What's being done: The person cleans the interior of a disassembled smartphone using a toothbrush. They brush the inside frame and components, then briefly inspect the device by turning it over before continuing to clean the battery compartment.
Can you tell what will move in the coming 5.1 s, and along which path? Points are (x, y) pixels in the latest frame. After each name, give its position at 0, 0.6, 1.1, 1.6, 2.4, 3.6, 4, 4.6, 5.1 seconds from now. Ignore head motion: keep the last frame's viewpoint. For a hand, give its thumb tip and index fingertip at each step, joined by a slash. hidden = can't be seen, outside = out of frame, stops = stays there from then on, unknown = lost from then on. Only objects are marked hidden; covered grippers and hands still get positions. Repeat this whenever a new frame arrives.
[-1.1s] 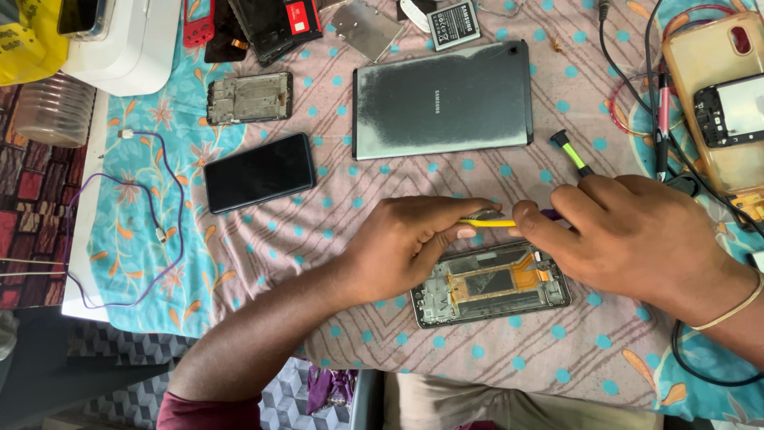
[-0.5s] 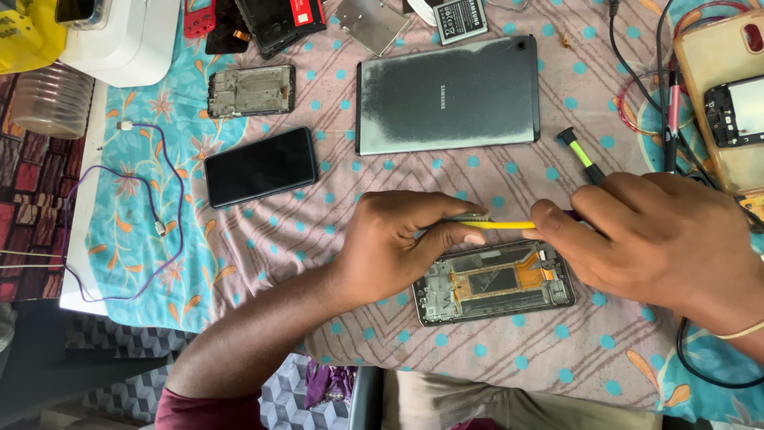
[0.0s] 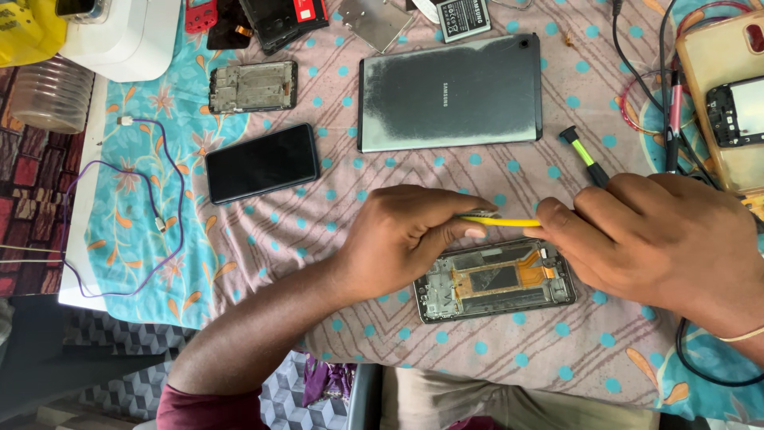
yellow toothbrush: (518, 222) (516, 217) (516, 223) (519, 220) (510, 219) (512, 223) (510, 225) (515, 213) (524, 204)
small dark phone part: (476, 214) (480, 210) (474, 217) (462, 212) (462, 208) (463, 215) (477, 212) (478, 206) (476, 195)
left hand: (469, 235)/(484, 206) (476, 230)/(487, 201) (468, 234)/(477, 208) (465, 230)/(465, 207) (472, 229)/(483, 198) (474, 232)/(484, 204) (475, 236)/(489, 199) (472, 226)/(480, 195) (474, 215)/(484, 179)
right hand: (561, 221)/(568, 209) (552, 218)/(560, 204) (557, 220)/(562, 209) (564, 220)/(570, 211) (550, 218)/(555, 209) (561, 229)/(557, 218) (557, 232)/(555, 221) (560, 212)/(555, 200) (572, 217)/(566, 193)

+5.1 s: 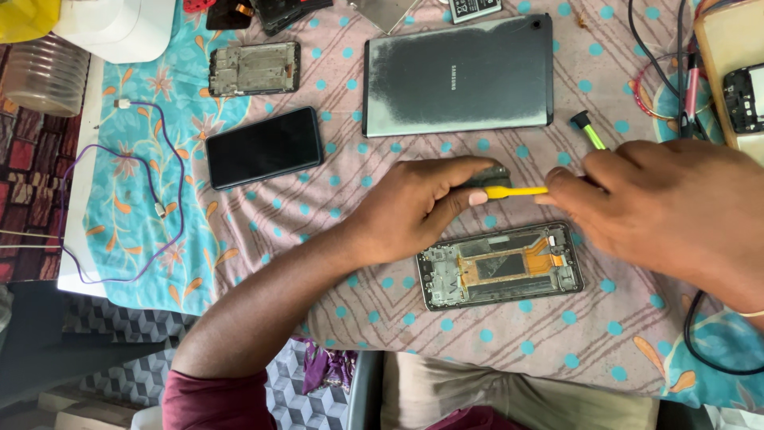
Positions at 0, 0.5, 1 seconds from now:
small dark phone part: (483, 182) (470, 189) (470, 200)
left hand: (481, 202)/(492, 165) (463, 208)/(481, 163) (463, 221)/(501, 163)
right hand: (579, 205)/(575, 181) (568, 196)/(570, 181) (571, 193)/(573, 178)

